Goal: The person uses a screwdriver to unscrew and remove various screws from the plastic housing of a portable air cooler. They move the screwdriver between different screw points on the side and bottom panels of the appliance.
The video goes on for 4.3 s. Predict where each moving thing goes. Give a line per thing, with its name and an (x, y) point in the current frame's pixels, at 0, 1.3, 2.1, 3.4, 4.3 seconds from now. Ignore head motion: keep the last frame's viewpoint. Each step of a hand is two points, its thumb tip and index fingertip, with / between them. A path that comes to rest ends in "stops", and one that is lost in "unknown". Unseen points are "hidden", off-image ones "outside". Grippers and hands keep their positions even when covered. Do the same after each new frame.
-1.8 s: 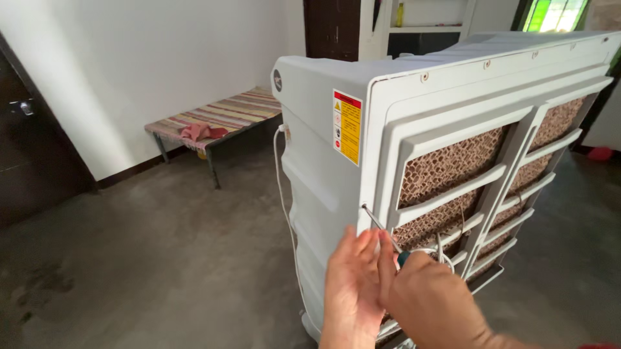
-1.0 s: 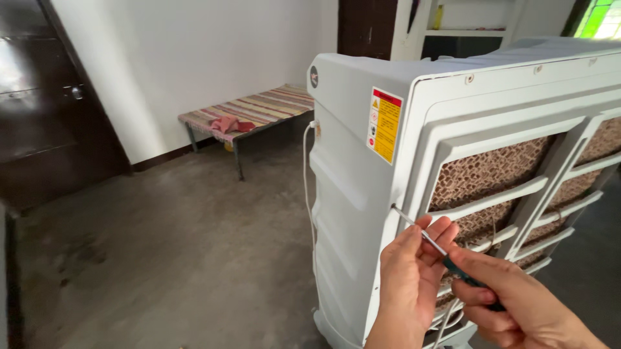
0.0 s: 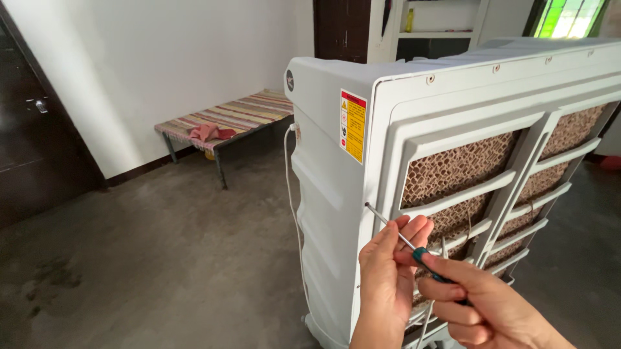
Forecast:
green-handled screwdriver: (415, 250) (409, 249) (410, 248) (406, 260) (397, 257)
left hand: (388, 223)/(405, 220) (390, 222)/(403, 219) (393, 222)/(402, 216) (355, 217)/(356, 202) (355, 220)/(353, 209)
right hand: (445, 272)/(432, 265) (426, 271)/(426, 249) (432, 272)/(427, 253) (409, 257)/(409, 237) (412, 253)/(403, 253)

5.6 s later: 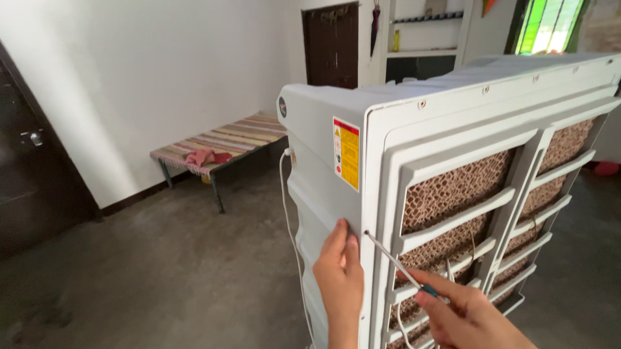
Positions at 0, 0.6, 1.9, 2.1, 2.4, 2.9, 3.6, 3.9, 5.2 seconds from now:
green-handled screwdriver: (417, 285) (413, 281) (413, 277) (412, 283) (398, 270) (392, 291) (396, 293) (398, 273) (395, 286)
small metal screw: (367, 233) (365, 228) (360, 227) (363, 227) (361, 229) (355, 227) stops
left hand: (351, 238)/(344, 220) (352, 241)/(350, 234) (351, 244)/(367, 246) (354, 244)/(371, 248) (355, 246)/(372, 251) (365, 243)/(371, 246) (367, 244)/(374, 248) (357, 235)/(368, 242) (363, 239)/(373, 241)
right hand: (421, 296)/(408, 277) (426, 294)/(413, 264) (423, 283)/(422, 252) (426, 286)/(404, 267) (415, 274)/(424, 243) (405, 300)/(383, 284) (409, 297)/(388, 281) (416, 308)/(395, 261) (402, 288)/(406, 267)

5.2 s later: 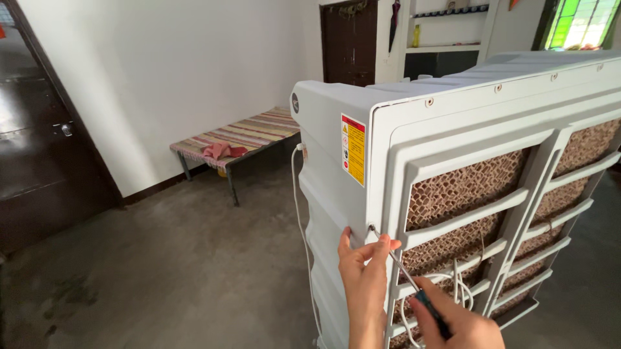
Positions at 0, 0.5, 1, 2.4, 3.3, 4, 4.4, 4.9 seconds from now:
green-handled screwdriver: (416, 288) (408, 300) (409, 299) (340, 309) (337, 311) (341, 312) stops
small metal screw: (372, 228) (366, 235) (365, 236) (352, 228) (347, 231) (350, 233) (347, 232) (347, 228)
left hand: (384, 238)/(394, 241) (375, 241)/(390, 248) (373, 249)/(388, 257) (324, 252)/(344, 249) (319, 255)/(339, 249) (324, 257)/(343, 250) stops
right hand: (423, 291)/(429, 270) (407, 306)/(392, 296) (402, 342)/(398, 282) (372, 247)/(356, 230) (371, 247)/(353, 234) (361, 246)/(355, 227) (375, 250)/(351, 229) (370, 248)/(351, 225)

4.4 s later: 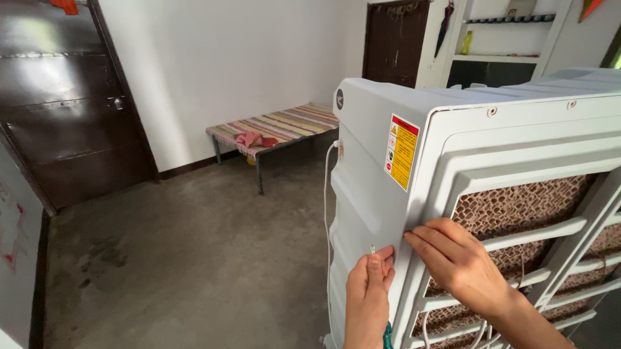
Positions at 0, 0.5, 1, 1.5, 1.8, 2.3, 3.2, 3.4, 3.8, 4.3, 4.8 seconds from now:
green-handled screwdriver: (384, 314) (385, 312) (388, 312) (388, 317) (391, 319) (403, 339) outside outside outside outside outside
left hand: (371, 256)/(389, 253) (372, 256)/(390, 252) (375, 253)/(394, 252) (374, 259)/(392, 255) (370, 264)/(385, 279) (386, 265)/(401, 281) outside outside outside (399, 238)/(362, 217) (407, 253)/(371, 223)
right hand: (433, 257)/(412, 232) (427, 254)/(411, 228) (429, 249)/(414, 229) (434, 260)/(413, 233) (434, 260)/(415, 234) (431, 262)/(429, 254) outside outside outside outside outside

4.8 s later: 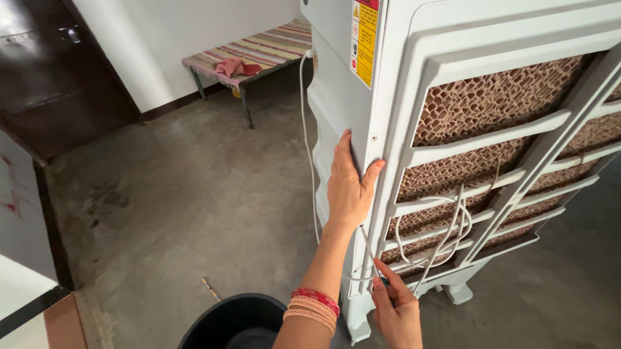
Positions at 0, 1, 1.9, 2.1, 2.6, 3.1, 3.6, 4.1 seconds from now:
green-handled screwdriver: (379, 272) (385, 264) (374, 266) (376, 272) (379, 275) (371, 277) (380, 293) (375, 285)
small metal screw: (361, 226) hidden (358, 225) (357, 224) (354, 230) (346, 231) (350, 245) (347, 233)
left hand: (382, 160)/(345, 132) (382, 161)/(348, 133) (370, 245)/(380, 255) (367, 247)/(379, 260) (363, 253)/(380, 260) (356, 247)/(367, 260) (360, 258)/(372, 271) (359, 251)/(370, 264)
right hand: (376, 280)/(376, 261) (388, 272)/(383, 261) (379, 268)/(380, 282) (380, 271)/(381, 285) (376, 275)/(379, 286) (380, 279)/(369, 287) (377, 285)/(372, 290) (388, 286)/(378, 296)

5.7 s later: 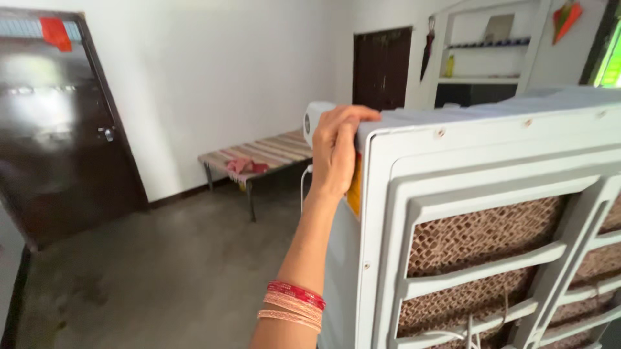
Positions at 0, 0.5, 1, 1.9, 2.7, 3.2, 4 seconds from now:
small metal screw: hidden (357, 345) (357, 345) hidden outside outside outside
left hand: (349, 115)/(375, 118) (395, 234)/(345, 185) (359, 322)/(323, 258) (382, 348)/(384, 341) outside stops

